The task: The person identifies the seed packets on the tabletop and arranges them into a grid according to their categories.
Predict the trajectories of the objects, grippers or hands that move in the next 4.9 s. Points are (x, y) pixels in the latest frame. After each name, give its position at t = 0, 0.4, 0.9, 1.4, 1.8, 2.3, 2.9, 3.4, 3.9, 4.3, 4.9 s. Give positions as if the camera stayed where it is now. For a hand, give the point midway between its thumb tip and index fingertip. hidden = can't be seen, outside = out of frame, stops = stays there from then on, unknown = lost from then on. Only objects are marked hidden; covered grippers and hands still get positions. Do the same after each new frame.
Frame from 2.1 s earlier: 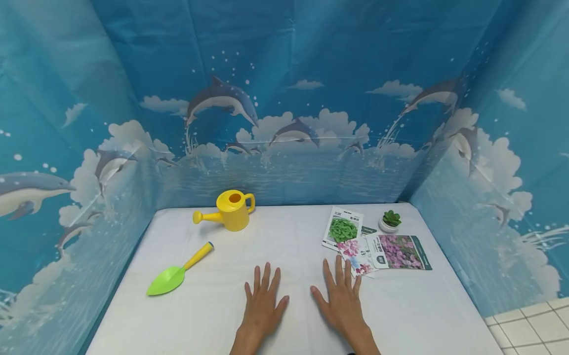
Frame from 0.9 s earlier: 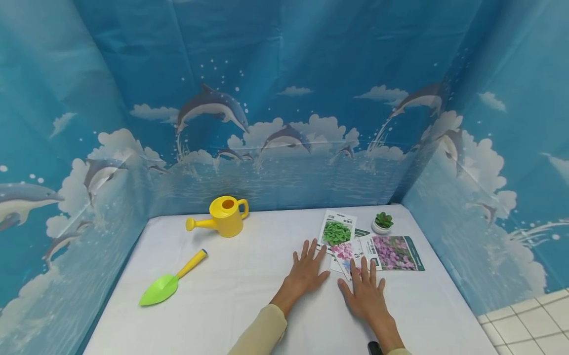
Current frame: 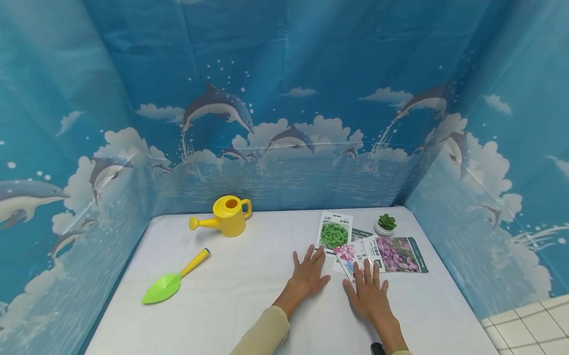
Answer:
green leafy vegetable seed packet: (334, 235) (329, 236) (320, 240) (313, 244) (305, 249) (303, 255) (299, 262) (294, 267) (288, 273) (283, 278) (276, 287)
left hand: (335, 264) (333, 264) (326, 267) (321, 272) (318, 275) (315, 283) (312, 281) (307, 285) (301, 288) (297, 293) (291, 303)

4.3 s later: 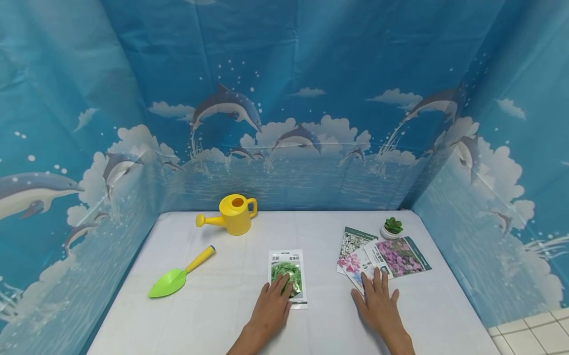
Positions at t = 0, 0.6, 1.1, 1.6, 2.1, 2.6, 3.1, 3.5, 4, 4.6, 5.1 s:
green leafy vegetable seed packet: (287, 277) (280, 286) (276, 294) (274, 299) stops
purple flower seed packet: (399, 257) (399, 257) (399, 257) (399, 257) (399, 257) (397, 256) (398, 257) (396, 258) (387, 261) (370, 266) (359, 268)
left hand: (301, 293) (294, 303) (291, 312) (288, 317) stops
right hand: (366, 282) (366, 282) (367, 283) (368, 283) (373, 277) (393, 261) (400, 261) (397, 263) (392, 267) (376, 275) (365, 278)

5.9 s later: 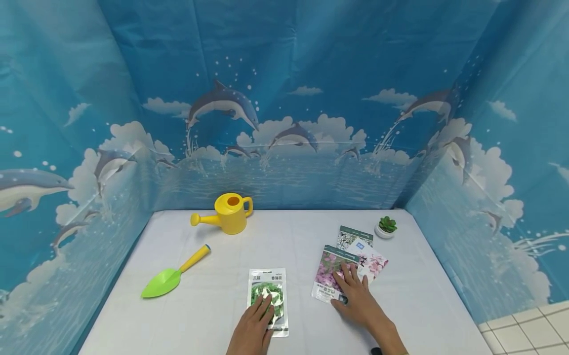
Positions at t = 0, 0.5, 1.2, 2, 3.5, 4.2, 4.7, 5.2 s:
purple flower seed packet: (336, 274) (326, 280) (318, 290) (315, 304) (316, 310) stops
left hand: (282, 320) (283, 320) (285, 321) (286, 328) (287, 331) (289, 323) (312, 308) (333, 292)
right hand: (341, 287) (333, 292) (326, 303) (323, 318) (323, 324) (340, 288) (353, 279) (356, 281)

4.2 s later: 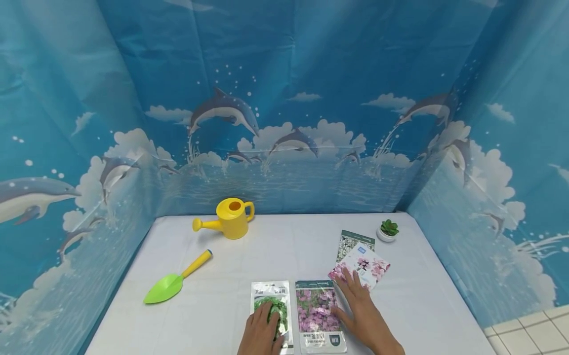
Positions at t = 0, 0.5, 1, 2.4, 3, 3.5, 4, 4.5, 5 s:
white daisy seed packet with green header: (351, 244) (351, 244) (351, 244) (355, 250) (354, 250) (350, 250) (345, 250) (341, 248) (334, 247)
white seed packet with pink blossoms: (360, 270) (360, 272) (360, 273) (374, 279) stops
left hand: (291, 328) (314, 313) (335, 296) (360, 282) (359, 281) (355, 279) (350, 276) (346, 273) (339, 271)
right hand: (342, 293) (355, 283) (358, 285) (373, 296) (376, 299) (376, 301) unknown

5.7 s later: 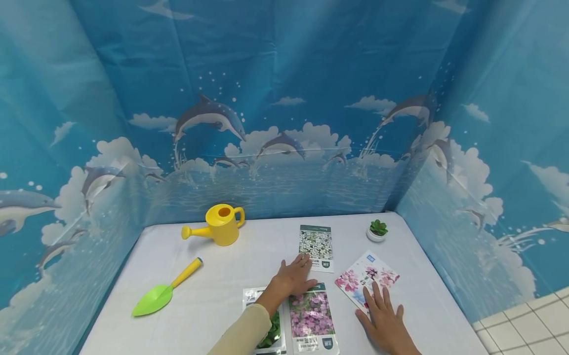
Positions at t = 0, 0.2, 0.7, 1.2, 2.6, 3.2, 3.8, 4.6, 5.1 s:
white daisy seed packet with green header: (316, 247) (312, 247) (305, 246) (298, 246) (277, 250) (270, 252) (268, 254) stops

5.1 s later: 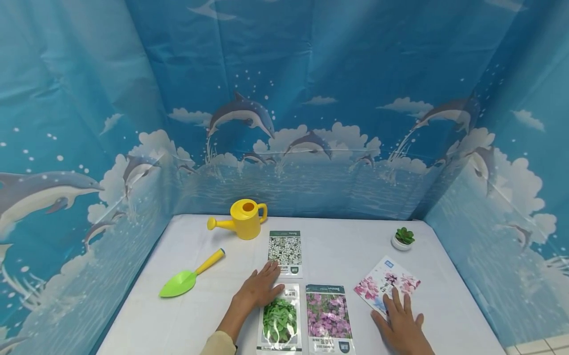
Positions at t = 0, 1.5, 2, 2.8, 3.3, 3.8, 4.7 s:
white seed packet with pink blossoms: (388, 285) (367, 263) (360, 257) (341, 251) (334, 251) (328, 251) (322, 254)
right hand: (385, 304) (372, 277) (366, 270) (351, 263) (345, 261) (339, 263) (333, 265)

